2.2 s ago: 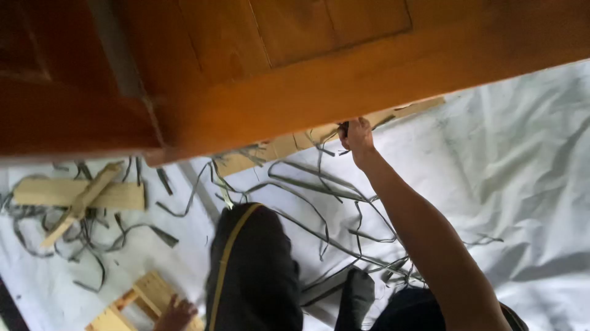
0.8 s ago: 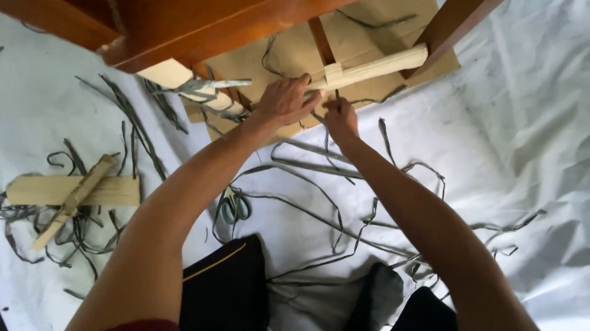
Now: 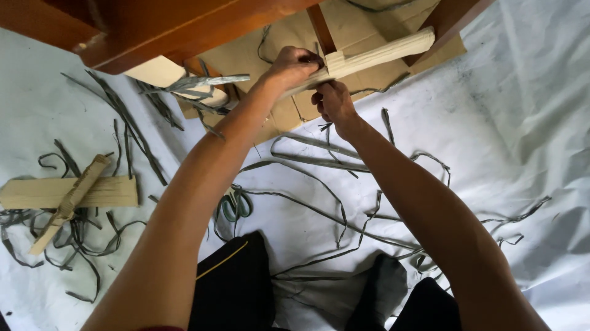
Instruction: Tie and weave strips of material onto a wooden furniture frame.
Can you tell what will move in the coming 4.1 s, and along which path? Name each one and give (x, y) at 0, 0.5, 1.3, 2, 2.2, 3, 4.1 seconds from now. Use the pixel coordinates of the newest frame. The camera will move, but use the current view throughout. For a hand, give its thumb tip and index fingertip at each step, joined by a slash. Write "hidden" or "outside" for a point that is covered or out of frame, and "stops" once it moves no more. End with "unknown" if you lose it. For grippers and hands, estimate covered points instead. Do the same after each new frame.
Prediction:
short gray raffia strip with frayed end: (324, 78) (320, 77) (322, 73) (322, 60) (323, 64) (319, 69) (316, 73)
left hand: (316, 67)/(317, 64) (316, 58)/(316, 55) (315, 73)/(316, 68) (321, 75)/(322, 70) (321, 77)/(327, 70) (316, 57)/(310, 71) (301, 49)/(305, 56)
right hand: (321, 86)/(312, 91) (324, 88)/(315, 101) (334, 95)/(340, 104) (331, 34)/(324, 48) (342, 36)/(333, 50) (331, 81)/(323, 90) (328, 98)/(324, 101)

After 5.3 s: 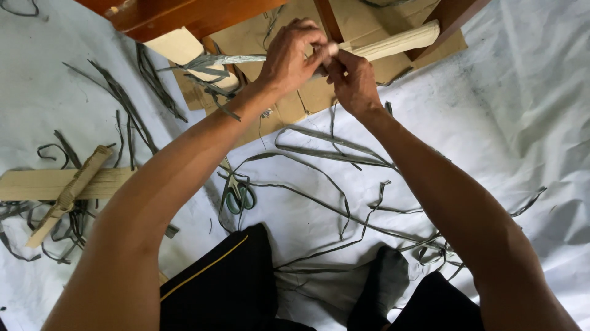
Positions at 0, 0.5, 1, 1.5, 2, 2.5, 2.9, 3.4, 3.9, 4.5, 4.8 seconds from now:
left hand: (337, 48)/(323, 54) (316, 64)/(323, 57) (333, 63)/(328, 60) (304, 55)/(323, 47) (324, 69)/(320, 62) (329, 55)/(332, 58) (319, 44)/(318, 52) (328, 58)/(325, 54) (323, 62)/(324, 59) stops
right hand: (327, 66)/(320, 62) (328, 65)/(329, 72) (333, 64)/(330, 66) (331, 64)/(330, 65) (332, 69)/(337, 59) (335, 64)/(339, 59) (336, 87)/(337, 89) (335, 85)/(338, 73) (332, 78)/(333, 77) (331, 83)/(335, 87) (333, 86)/(340, 87)

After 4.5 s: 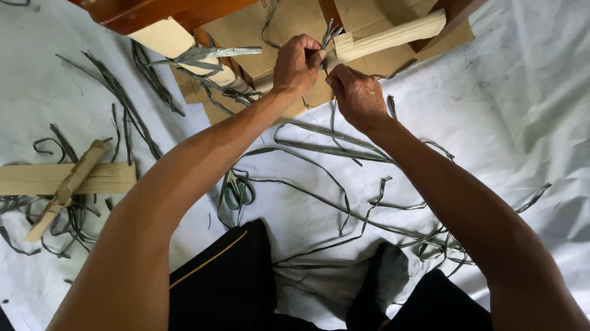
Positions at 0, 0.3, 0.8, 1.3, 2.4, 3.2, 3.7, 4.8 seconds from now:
short thin gray raffia strip: (333, 136) (333, 136) (333, 136) (333, 136) (343, 133) (307, 80) (297, 71) (297, 67)
left hand: (322, 54)/(318, 54) (324, 55)/(320, 53) (310, 48)/(312, 44) (310, 48)/(310, 43) (303, 47)/(308, 47) (306, 48)/(304, 34) (312, 50)/(308, 50) (303, 53)/(296, 46)
right hand: (332, 79)/(336, 83) (334, 83)/(341, 84) (421, 90)/(423, 91) (390, 130)/(395, 126) (344, 94)/(347, 92) (313, 89)/(307, 90) (317, 72)/(307, 78) (315, 98)/(314, 89)

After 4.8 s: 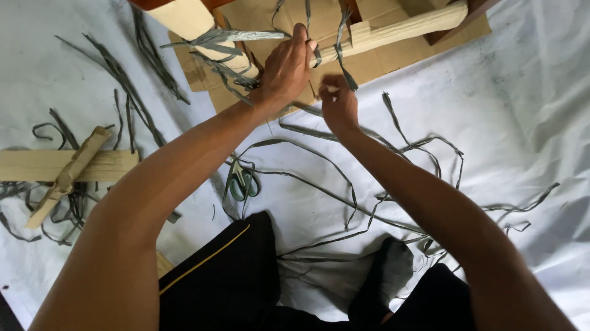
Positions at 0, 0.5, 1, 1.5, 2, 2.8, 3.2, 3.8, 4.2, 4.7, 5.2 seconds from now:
short thin gray raffia strip: (316, 57) (320, 58) (319, 60) (326, 53) (326, 43) (327, 47) (317, 52) (316, 50) (318, 32) (316, 47) (314, 53)
left hand: (313, 42)/(306, 35) (313, 39)/(306, 40) (320, 35)/(310, 42) (332, 34)/(327, 31) (324, 2)/(330, 5) (322, 31)/(324, 37) (300, 12)/(305, 22) (310, 29)/(304, 24) (319, 23)/(316, 20) (316, 44)/(320, 31) (316, 42)/(316, 31)
right hand: (324, 90)/(323, 80) (313, 77)/(308, 78) (323, 96)/(316, 91) (330, 37)/(330, 43) (321, 39)/(320, 54) (327, 39)/(333, 37) (329, 68)/(329, 71) (330, 39)/(327, 47) (319, 48)/(320, 56) (325, 46)/(326, 49) (323, 43)/(329, 30)

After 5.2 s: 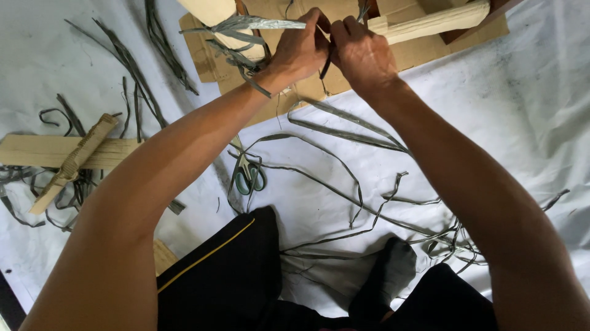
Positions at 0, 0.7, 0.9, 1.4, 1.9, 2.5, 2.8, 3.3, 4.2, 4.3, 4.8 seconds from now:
short gray raffia strip with frayed end: (363, 12) (363, 12) (363, 12) (363, 12) (363, 12) (358, 43) (356, 41) (355, 42) (369, 39) (368, 38) (366, 32)
short thin gray raffia strip: (328, 57) (330, 57) (331, 57) (330, 54) (329, 83) stops
left hand: (326, 43)/(326, 30) (324, 47)/(330, 37) (325, 41)/(327, 31) (324, 37)/(319, 23) (326, 31)/(327, 27) (355, 35)/(354, 31) (354, 37)/(354, 32) (343, 28)/(349, 28) (354, 38)/(352, 42) (353, 36)/(351, 42) (349, 36)/(349, 41)
right hand: (333, 44)/(340, 30) (338, 40)/(342, 40) (338, 39)/(343, 41) (338, 56)/(340, 55) (396, 50)/(399, 50) (355, 54)/(351, 42) (352, 51)/(351, 48) (351, 50)/(351, 46) (368, 42)/(373, 48) (367, 40)/(371, 47) (359, 45)/(360, 42)

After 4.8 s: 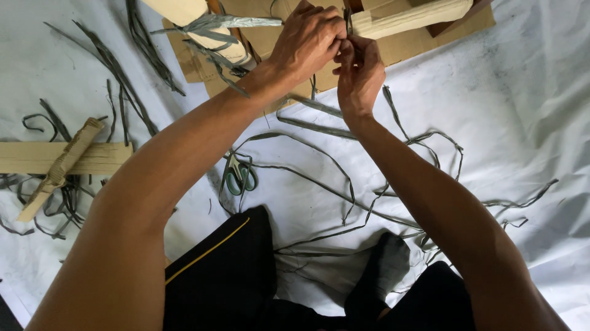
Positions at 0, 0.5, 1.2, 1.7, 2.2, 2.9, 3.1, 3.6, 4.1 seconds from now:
short gray raffia strip with frayed end: (348, 31) (350, 37) (344, 37) (342, 37) (342, 42) stops
long gray raffia strip: (397, 120) (397, 120) (397, 120) (397, 120) (397, 120) (397, 120) (400, 118) (428, 111) (315, 103)
left hand: (336, 35)/(336, 40) (335, 37)/(332, 42) (331, 39)/(333, 39) (332, 37)/(333, 37) (326, 31)/(327, 33) (334, 46)/(344, 37) (339, 47)/(351, 41) (328, 15)/(331, 7) unknown
right hand: (345, 44)/(346, 41) (347, 46)/(346, 43) (347, 46)/(344, 44) (340, 42)/(338, 45) (354, 55)/(355, 55) (432, 93)/(429, 95) (401, 118)/(408, 114) (411, 59)/(412, 58) (312, 95)/(313, 94)

